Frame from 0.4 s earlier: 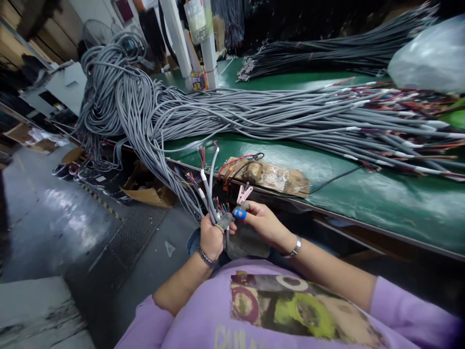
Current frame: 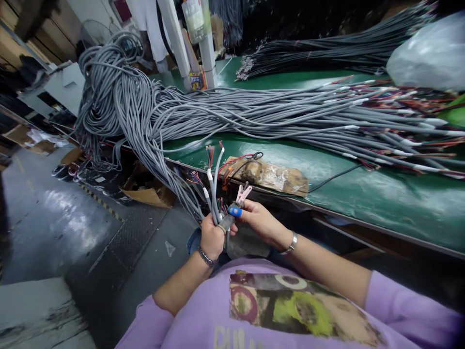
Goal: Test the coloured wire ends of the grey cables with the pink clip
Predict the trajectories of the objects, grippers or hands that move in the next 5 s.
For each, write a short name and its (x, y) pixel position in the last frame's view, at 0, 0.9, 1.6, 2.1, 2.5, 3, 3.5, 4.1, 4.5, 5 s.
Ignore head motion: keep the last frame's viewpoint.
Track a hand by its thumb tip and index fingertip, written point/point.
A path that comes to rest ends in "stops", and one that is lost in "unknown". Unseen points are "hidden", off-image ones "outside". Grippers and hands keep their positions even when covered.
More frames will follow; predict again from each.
bunch of grey cables with coloured wire ends: (215, 207) (212, 208) (219, 203) (219, 203) (214, 205) (219, 203) (213, 208) (217, 204) (218, 204) (227, 209)
left hand: (232, 214)/(230, 219) (230, 212)/(227, 218) (239, 207)/(237, 215) (238, 210)/(235, 216) (233, 208)/(233, 217) (237, 207)/(234, 215) (232, 213)/(231, 220) (236, 209)/(235, 215) (235, 209)/(233, 215) (244, 224)/(238, 226)
right hand: (230, 208)/(232, 214) (231, 209)/(237, 213) (248, 183)/(241, 195) (253, 181)/(240, 194) (246, 185)/(238, 192) (246, 186)/(239, 191) (246, 186)/(240, 196) (249, 184)/(240, 191) (252, 182)/(240, 193) (236, 219)/(238, 222)

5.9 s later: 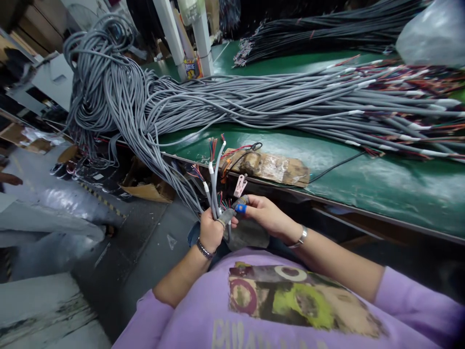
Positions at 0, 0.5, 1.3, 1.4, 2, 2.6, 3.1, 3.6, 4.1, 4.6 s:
left hand: (233, 209)/(230, 214) (231, 204)/(230, 211) (238, 201)/(237, 208) (238, 202)/(238, 208) (233, 204)/(233, 213) (232, 199)/(230, 206) (231, 202)/(231, 209) (232, 208)/(230, 213) (229, 204)/(226, 210) (234, 200)/(230, 205)
right hand: (236, 208)/(239, 210) (242, 200)/(243, 205) (248, 178)/(238, 184) (248, 177)/(239, 183) (246, 177)/(237, 186) (246, 178)/(238, 183) (251, 182)/(238, 192) (233, 204)/(233, 207) (242, 193)/(242, 200) (243, 176)/(237, 185)

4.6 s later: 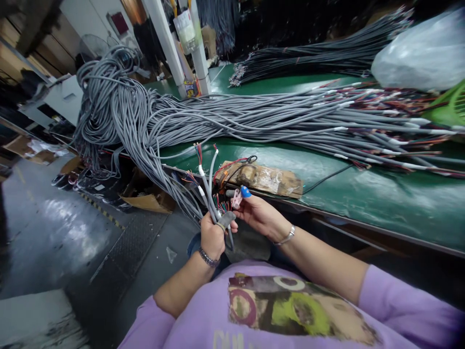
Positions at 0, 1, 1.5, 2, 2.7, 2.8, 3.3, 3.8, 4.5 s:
bunch of grey cables with coloured wire ends: (212, 207) (215, 211) (209, 211) (216, 205) (212, 211) (213, 212) (221, 220) (212, 231) (197, 264)
left hand: (232, 211)/(229, 217) (233, 220)/(230, 224) (229, 217)/(228, 224) (235, 213)/(232, 217) (231, 220)/(230, 219) (232, 221)/(230, 218) (239, 236)/(235, 229) (226, 243)/(227, 245) (206, 277)/(204, 279)
right hand: (239, 188)/(234, 197) (230, 216)/(231, 221) (242, 211)/(239, 212) (242, 186)/(236, 195) (248, 197)/(242, 207) (243, 207)/(238, 212) (226, 231)/(227, 229) (232, 236)/(232, 234) (225, 220)/(236, 236)

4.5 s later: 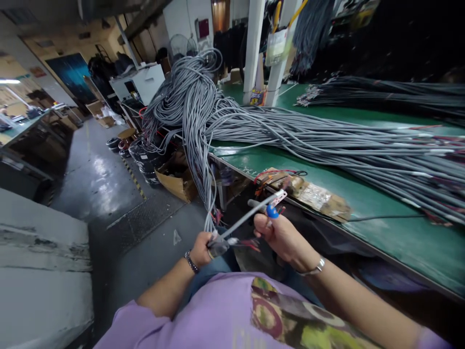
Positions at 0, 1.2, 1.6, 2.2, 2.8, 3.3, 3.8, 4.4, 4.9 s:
bunch of grey cables with coloured wire ends: (224, 236) (186, 236) (202, 222) (257, 221) (239, 212) (250, 220) (267, 229) (253, 222) (256, 222)
left hand: (227, 250)/(221, 253) (178, 215)/(184, 227) (202, 211)/(213, 204) (268, 226)/(274, 225) (251, 207)/(257, 213) (267, 224)/(269, 230) (278, 247)/(265, 251) (272, 230)/(268, 240) (275, 231)/(266, 236)
right hand: (268, 207)/(270, 227) (326, 223)/(324, 239) (260, 243)/(261, 247) (248, 242)/(244, 244) (252, 235)/(251, 240) (282, 235)/(273, 230) (274, 217)/(270, 232) (270, 218)/(274, 223) (270, 223)/(275, 229)

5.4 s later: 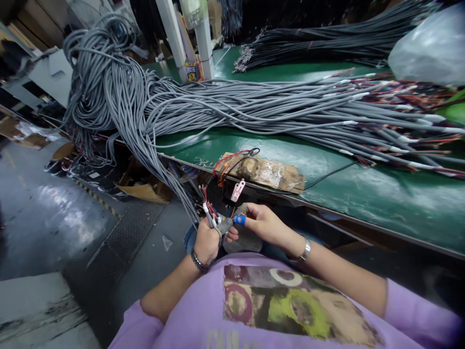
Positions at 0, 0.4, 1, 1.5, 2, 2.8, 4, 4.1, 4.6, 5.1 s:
bunch of grey cables with coloured wire ends: (214, 221) (211, 218) (215, 213) (216, 211) (215, 212) (215, 211) (214, 215) (213, 214) (213, 212) (210, 215)
left hand: (233, 218)/(230, 225) (228, 214)/(227, 223) (236, 218)/(229, 221) (236, 213)/(230, 216) (236, 214)/(231, 220) (236, 212)/(233, 220) (236, 212)/(234, 227) (235, 212)/(233, 225) (234, 209)/(233, 218) (232, 211)/(230, 222)
right hand: (232, 219)/(239, 221) (232, 218)/(238, 221) (241, 184)/(235, 195) (239, 179)/(233, 188) (246, 178)/(234, 192) (243, 180)/(234, 190) stops

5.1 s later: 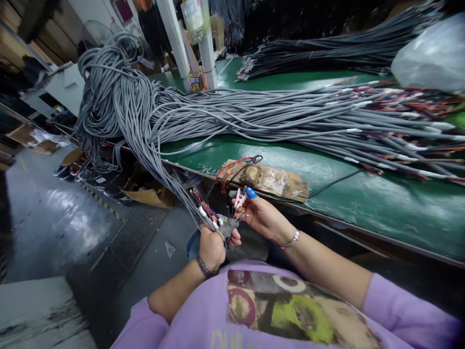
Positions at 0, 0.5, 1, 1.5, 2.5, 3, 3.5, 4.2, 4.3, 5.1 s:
bunch of grey cables with coloured wire ends: (213, 223) (216, 219) (214, 224) (217, 226) (218, 218) (218, 219) (217, 223) (228, 231) (225, 229) (214, 229)
left hand: (235, 219)/(234, 230) (235, 216)/(235, 226) (235, 223)/(234, 234) (238, 226)/(236, 239) (240, 219)/(237, 226) (239, 218)/(237, 224) (239, 223)/(235, 232) (250, 239)/(244, 249) (246, 234)/(242, 243) (232, 224)/(231, 231)
right hand: (246, 189)/(237, 197) (245, 189)/(237, 197) (242, 212)/(234, 213) (233, 224)/(237, 226) (246, 191)/(240, 199) (247, 192)/(241, 200) (249, 195)/(241, 211) (235, 230)/(244, 232) (236, 221)/(243, 228) (231, 219)/(238, 224)

